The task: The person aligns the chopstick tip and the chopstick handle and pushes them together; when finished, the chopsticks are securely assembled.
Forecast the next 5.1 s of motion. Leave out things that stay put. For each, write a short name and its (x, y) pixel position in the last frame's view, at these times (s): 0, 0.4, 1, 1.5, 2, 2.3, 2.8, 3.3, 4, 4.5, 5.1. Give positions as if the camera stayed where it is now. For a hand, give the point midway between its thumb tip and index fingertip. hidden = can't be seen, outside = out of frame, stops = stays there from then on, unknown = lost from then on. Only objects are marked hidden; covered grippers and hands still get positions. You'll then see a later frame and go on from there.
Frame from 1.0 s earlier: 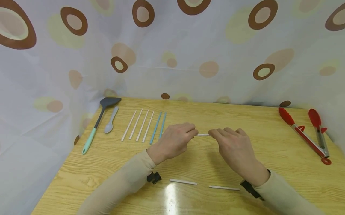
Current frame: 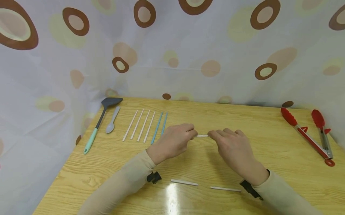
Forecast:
white chopstick: (202, 136) (203, 138) (200, 135) (185, 128) (175, 129) (173, 130) stops
white chopstick tip: (225, 189) (225, 189) (225, 189) (225, 189) (225, 189) (225, 189) (225, 189) (221, 189) (217, 183) (218, 175) (218, 171)
left hand: (196, 135) (202, 137) (199, 136) (189, 128) (177, 128) (177, 127) (175, 125) (174, 124) (187, 141) (188, 176) (188, 174)
right hand: (216, 134) (212, 137) (212, 136) (213, 152) (215, 178) (221, 184) (224, 185) (224, 184) (221, 178) (220, 170) (220, 169)

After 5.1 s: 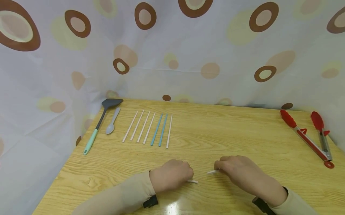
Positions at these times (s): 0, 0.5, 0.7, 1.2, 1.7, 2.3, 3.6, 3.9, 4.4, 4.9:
white chopstick handle: (188, 180) (190, 155) (192, 144) (195, 141) (195, 141) (195, 141) (194, 144) (191, 146) (185, 143) (179, 142)
white chopstick tip: (217, 171) (216, 156) (216, 149) (214, 143) (212, 142) (208, 140) (203, 138) (201, 127) (189, 124) (181, 122)
left hand: (188, 175) (188, 152) (192, 144) (196, 140) (196, 141) (193, 140) (195, 145) (197, 142) (191, 137) (184, 138)
right hand: (220, 170) (220, 157) (219, 150) (218, 144) (218, 142) (218, 140) (210, 135) (202, 122) (191, 120) (183, 124)

